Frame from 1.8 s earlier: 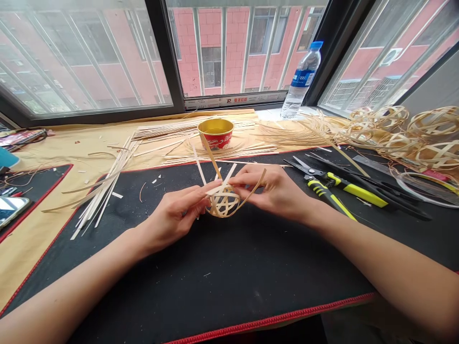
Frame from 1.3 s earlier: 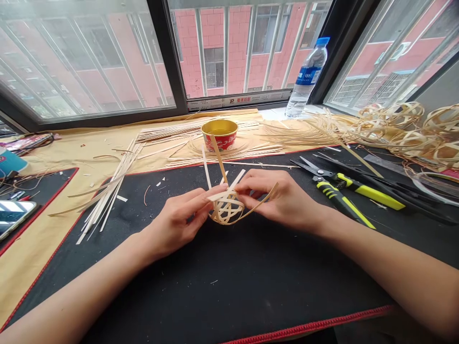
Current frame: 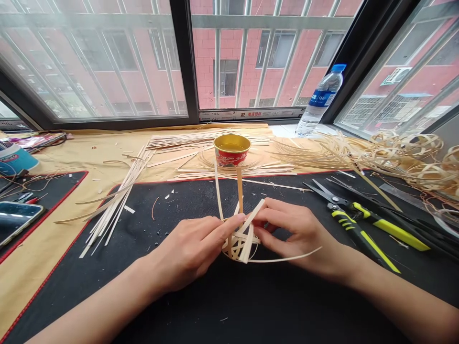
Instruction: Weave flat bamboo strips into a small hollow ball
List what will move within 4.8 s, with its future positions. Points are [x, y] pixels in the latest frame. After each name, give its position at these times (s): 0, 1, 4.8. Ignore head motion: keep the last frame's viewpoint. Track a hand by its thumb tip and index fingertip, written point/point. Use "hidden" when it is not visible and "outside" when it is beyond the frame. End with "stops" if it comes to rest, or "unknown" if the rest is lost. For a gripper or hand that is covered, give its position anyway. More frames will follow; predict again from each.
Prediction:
partly woven bamboo ball with loose strip ends: [240, 242] [241, 237] [242, 224]
right hand: [257, 229]/[249, 234] [257, 226]/[248, 227] [257, 214]/[250, 211]

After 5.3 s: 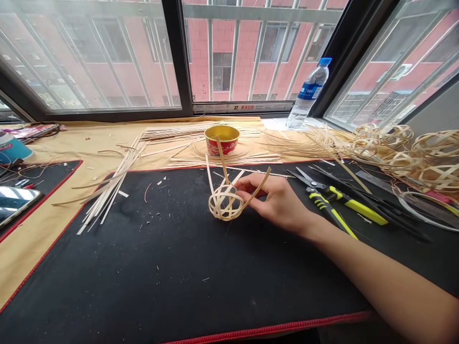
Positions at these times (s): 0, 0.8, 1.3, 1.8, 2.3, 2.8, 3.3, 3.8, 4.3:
right hand: [239, 194]/[232, 191] [241, 190]/[237, 191] [238, 195]/[236, 196] [239, 194]/[236, 195] [240, 194]/[236, 194] [238, 195]/[234, 196] [237, 196]/[234, 196] [241, 197]/[238, 198] [237, 203]/[231, 200]

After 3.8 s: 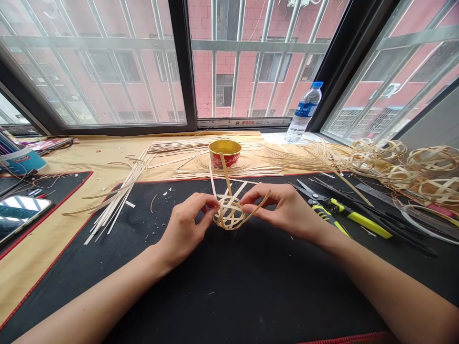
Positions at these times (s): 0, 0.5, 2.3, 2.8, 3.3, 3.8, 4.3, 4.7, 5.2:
left hand: [214, 208]/[219, 208] [215, 209]/[219, 207] [214, 204]/[219, 200] [208, 202]/[217, 199] [214, 205]/[217, 195] [211, 205]/[218, 197] [217, 208]/[223, 202] [214, 204]/[220, 202] [224, 212]/[222, 199]

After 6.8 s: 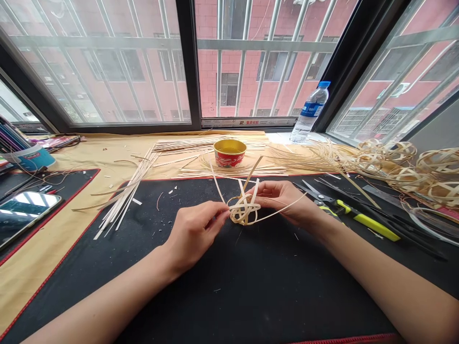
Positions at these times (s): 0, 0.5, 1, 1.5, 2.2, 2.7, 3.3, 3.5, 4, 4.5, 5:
partly woven bamboo ball with loose strip ends: [243, 210] [241, 210] [242, 211] [242, 210] [242, 210] [242, 210] [242, 213] [242, 213] [236, 211] [233, 215] [232, 219]
left hand: [228, 215]/[231, 212] [233, 223]/[231, 204] [237, 228]/[235, 206] [232, 227]/[232, 224] [228, 221]/[229, 207] [231, 225]/[231, 214] [225, 219]/[227, 214] [232, 226]/[226, 211] [233, 218]/[231, 206] [242, 218]/[237, 217] [242, 219]/[231, 228]
right hand: [249, 202]/[246, 197] [249, 203]/[248, 198] [251, 203]/[249, 199] [249, 203]/[249, 198] [249, 204]/[250, 199] [249, 204]/[249, 199] [249, 207]/[247, 200] [248, 210]/[248, 202] [246, 210]/[244, 207] [243, 216]/[241, 213] [248, 213]/[246, 212]

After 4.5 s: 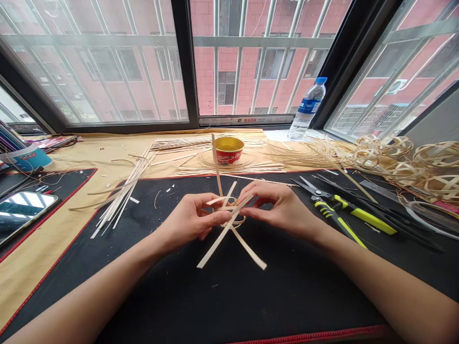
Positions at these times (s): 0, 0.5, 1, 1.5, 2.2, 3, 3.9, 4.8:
partly woven bamboo ball with loose strip ends: [230, 211] [228, 215] [229, 211] [229, 210] [233, 205] [227, 205] [232, 202] [234, 205]
left hand: [238, 213]/[234, 213] [238, 215]/[228, 224] [212, 198]/[211, 194] [211, 198]/[208, 194] [220, 196]/[220, 202] [212, 183]/[210, 184] [219, 191]/[210, 199] [223, 195]/[215, 207]
right hand: [240, 212]/[238, 209] [244, 209]/[243, 208] [240, 197]/[241, 205] [239, 198]/[241, 206] [241, 194]/[245, 199] [242, 202]/[241, 206] [251, 199]/[242, 200] [248, 206]/[244, 205]

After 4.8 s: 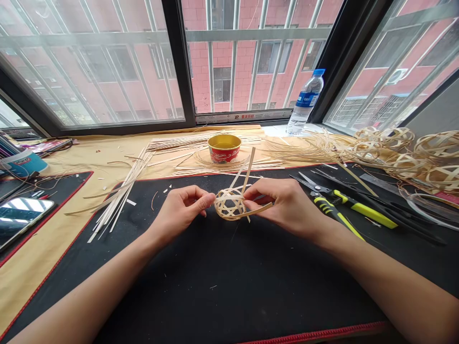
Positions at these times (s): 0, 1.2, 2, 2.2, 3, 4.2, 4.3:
left hand: [219, 194]/[211, 208] [219, 196]/[212, 208] [229, 209]/[221, 218] [228, 207]/[220, 216] [227, 206]/[217, 221] [223, 208]/[216, 210] [224, 211]/[216, 211]

